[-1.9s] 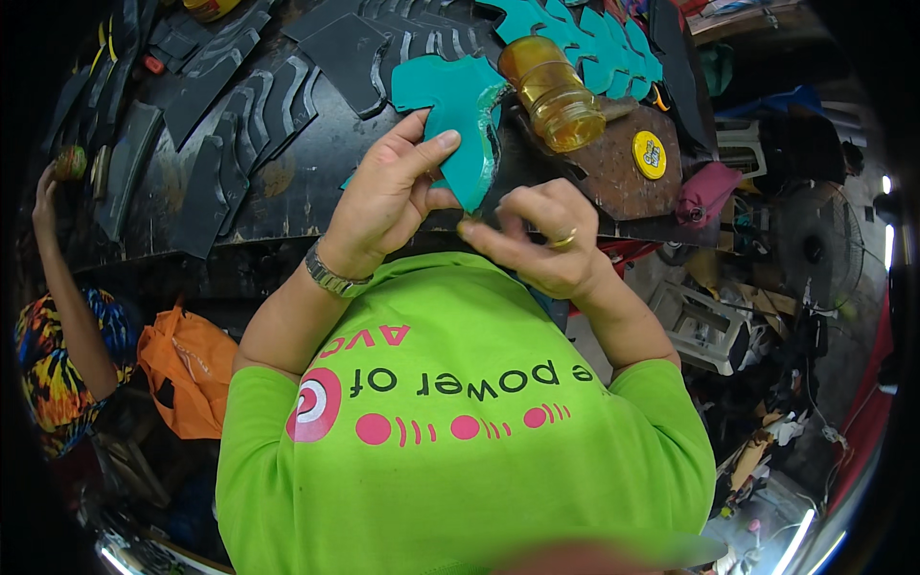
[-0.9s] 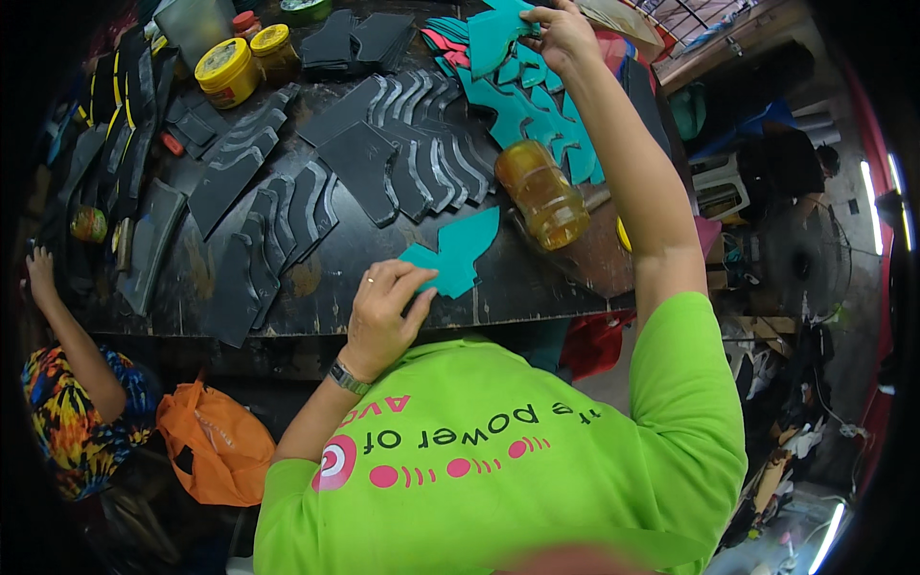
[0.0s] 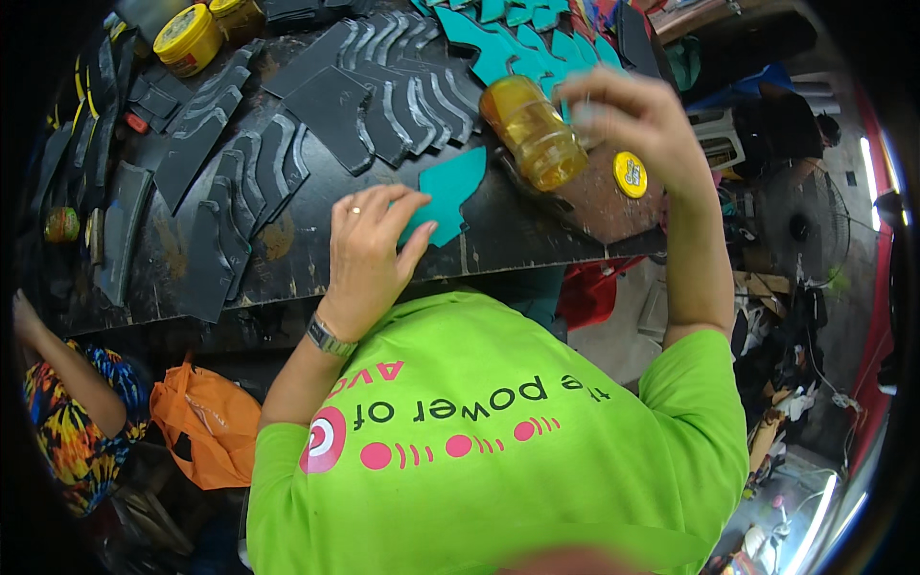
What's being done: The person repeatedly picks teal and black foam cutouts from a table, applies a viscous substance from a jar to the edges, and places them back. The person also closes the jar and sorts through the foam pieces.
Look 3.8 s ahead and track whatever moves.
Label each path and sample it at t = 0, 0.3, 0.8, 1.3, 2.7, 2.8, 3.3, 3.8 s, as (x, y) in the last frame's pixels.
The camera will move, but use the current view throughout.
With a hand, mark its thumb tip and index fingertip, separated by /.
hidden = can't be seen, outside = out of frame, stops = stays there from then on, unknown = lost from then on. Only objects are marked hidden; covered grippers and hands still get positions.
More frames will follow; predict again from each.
teal foam cutout: (446, 196) (446, 196) (446, 196) (458, 194) (428, 248) (423, 249) (400, 222) (459, 208)
left hand: (426, 231)/(420, 203) (442, 223)/(440, 173) (452, 209)/(438, 156) (454, 211)/(454, 166) (418, 182)/(435, 165) (415, 180)/(433, 166) (393, 158)/(417, 149) (439, 231)/(455, 211)
right hand: (580, 127)/(565, 94) (562, 236)/(560, 169) (562, 235)/(561, 188) (568, 222)/(571, 168) (477, 240)/(446, 214) (473, 249)/(436, 229) (474, 264)/(458, 247) (506, 223)/(562, 128)

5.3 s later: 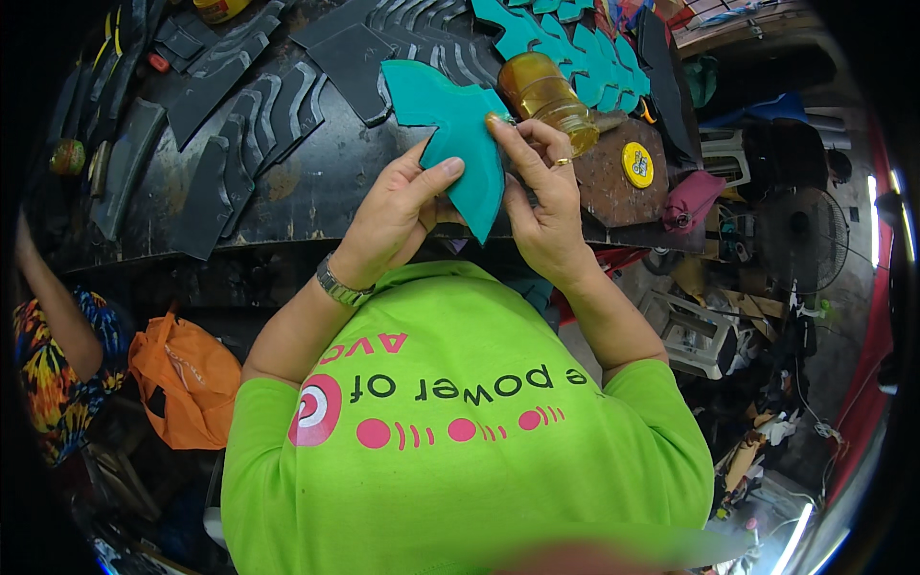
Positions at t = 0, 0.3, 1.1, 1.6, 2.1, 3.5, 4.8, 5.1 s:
teal foam cutout: (454, 135) (460, 132) (423, 101) outside outside hidden hidden hidden
glass jar of amber glue: (548, 101) (548, 101) (548, 101) (548, 101) (548, 101) (552, 120) (594, 108) (585, 209)
yellow jar lid: (637, 164) (637, 164) (637, 164) (637, 164) (637, 164) (634, 159) (647, 112) (653, 216)
left hand: (449, 159)/(472, 136) (447, 155)/(472, 136) (423, 125)/(436, 110) outside outside (511, 114)/(573, 88) (559, 132)/(597, 67) (546, 261)/(583, 183)
right hand: (511, 178)/(492, 123) (512, 182)/(487, 149) (530, 210)/(531, 196) (596, 134)/(636, 111) (593, 140)/(632, 115) (620, 161)/(658, 122) (611, 108)/(651, 63) (630, 239)/(645, 153)

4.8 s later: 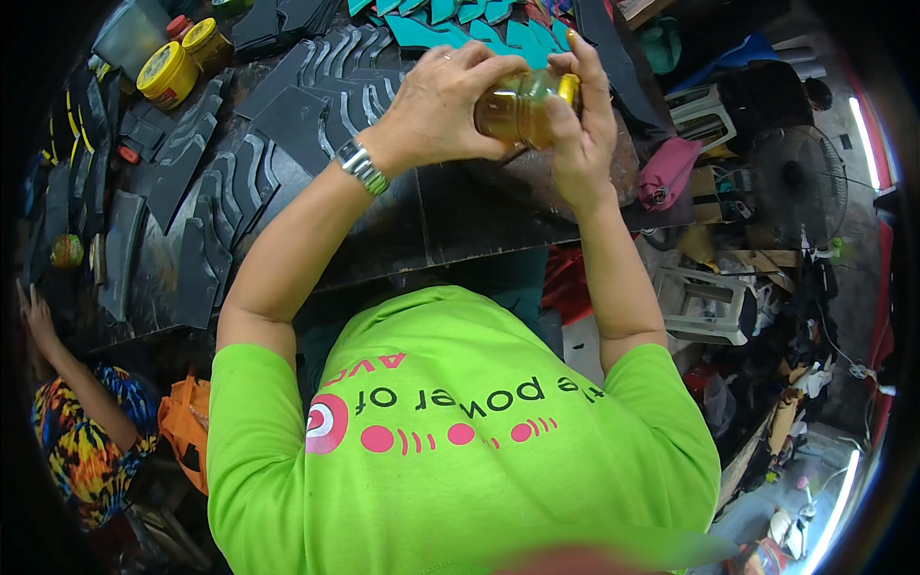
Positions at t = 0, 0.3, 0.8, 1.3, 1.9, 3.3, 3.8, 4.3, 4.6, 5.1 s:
glass jar of amber glue: (520, 109) (521, 219) (496, 212) (466, 171) (446, 152) (484, 113) (502, 132) (496, 135) (482, 126) (482, 126)
yellow jar lid: (569, 98) (577, 214) (534, 199) (499, 149) (482, 135) (512, 118) (525, 143) (519, 150) stops
left hand: (499, 140)/(519, 63) (494, 280)/(524, 190) (493, 270)/(489, 178) (470, 215)/(454, 129) (462, 194)/(431, 106) (456, 132)/(492, 73) (467, 147)/(519, 99) (455, 143)/(507, 78) (402, 188)/(415, 143) (339, 233)/(339, 224)
right hand: (536, 104)/(565, 43) (564, 243)/(553, 149) (519, 206)/(545, 103) (484, 192)/(513, 147) (507, 206)/(506, 156) (514, 182)/(547, 111) (515, 180)/(562, 113) (521, 184)/(556, 105) (555, 165)/(602, 110) (547, 157)/(580, 114)

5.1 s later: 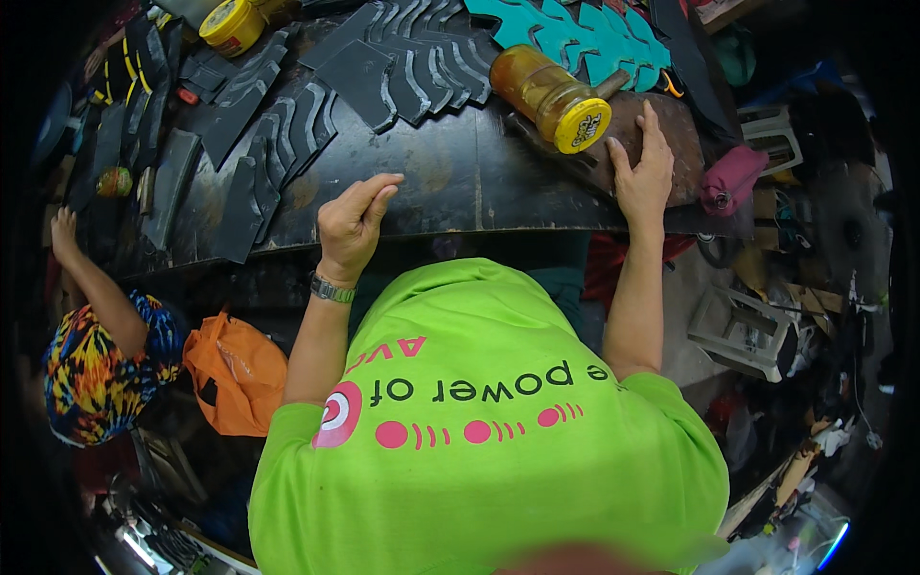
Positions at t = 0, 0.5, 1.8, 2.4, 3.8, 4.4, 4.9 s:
left hand: (391, 185)/(392, 177) (380, 175)/(379, 174) (417, 195)/(415, 186) (426, 206)/(430, 194) (432, 197)/(432, 189) (426, 206)/(426, 196) (417, 203)/(418, 193)
right hand: (612, 142)/(649, 103) (611, 144)/(651, 104) (636, 130)/(669, 105) (656, 140)/(686, 116) (655, 131)/(689, 112) (654, 138)/(692, 117) (652, 132)/(691, 109)

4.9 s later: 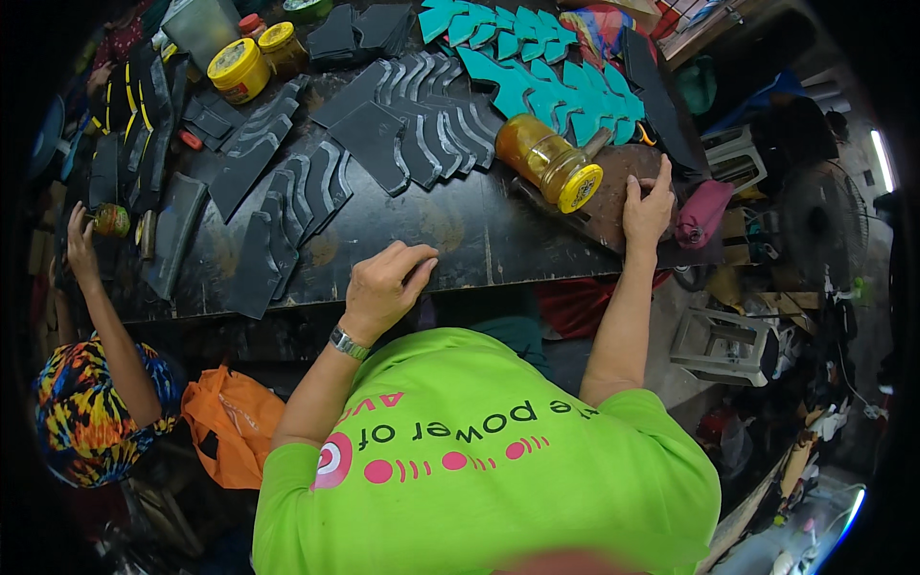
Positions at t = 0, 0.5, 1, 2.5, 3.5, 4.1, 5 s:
black foam cutout: (253, 269) (253, 269) (253, 269) (249, 274) (215, 249) (215, 249) (222, 241)
black foam cutout: (279, 247) (279, 247) (279, 247) (279, 247) (207, 249) (266, 255) (265, 264)
left hand: (431, 262)/(431, 252) (437, 262)/(432, 254) (426, 273)/(425, 263) (261, 273)/(244, 254) (206, 254)/(199, 244) (267, 254)/(260, 240) (228, 238)/(212, 222)
right hand: (630, 180)/(664, 155) (636, 175)/(668, 156) (438, 214)/(437, 154) (316, 283)/(292, 221) (325, 270)/(316, 209) (324, 265)/(317, 207) (325, 273)/(309, 213)

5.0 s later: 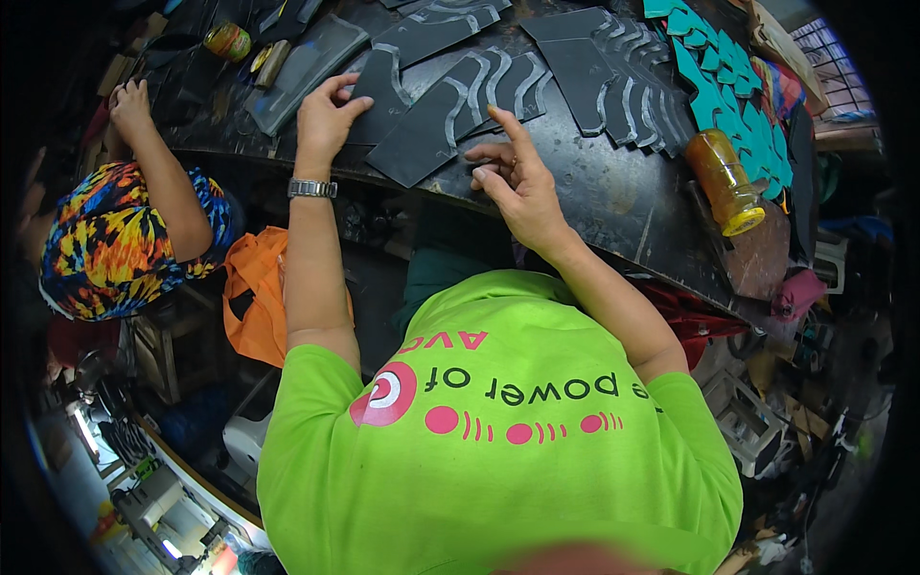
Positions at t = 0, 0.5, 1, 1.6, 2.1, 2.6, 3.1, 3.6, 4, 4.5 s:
black foam cutout: (375, 95) (477, 138) (555, 156) (552, 159) (550, 158) (549, 159) (550, 159) (502, 122) (485, 130) (485, 135)
black foam cutout: (418, 138) (425, 134) (431, 131) (440, 109) (411, 109) (371, 115) (355, 122) stops
black foam cutout: (466, 91) (466, 91) (466, 91) (475, 98) (449, 88) (405, 90) (410, 69) stops
black foam cutout: hidden hidden (492, 89) (492, 89) (492, 89) (492, 89) (492, 89) (480, 68) stops
left hand: (367, 99)/(353, 77) (444, 119)/(439, 96) (430, 122)/(415, 93) (432, 119)/(419, 86) (406, 98)/(402, 70) (381, 98)/(372, 65) (477, 125)/(467, 68) (463, 107)/(457, 78) (459, 113)/(468, 77) (453, 114)/(461, 76)
right hand: (480, 175)/(493, 110) (499, 158)/(550, 79) (577, 169)/(626, 117) (571, 171)/(616, 115) (571, 170)/(614, 114) (570, 172)/(611, 115) (571, 172)/(611, 116) (523, 140)/(558, 81) (527, 153)/(557, 90) (551, 133)/(581, 78)

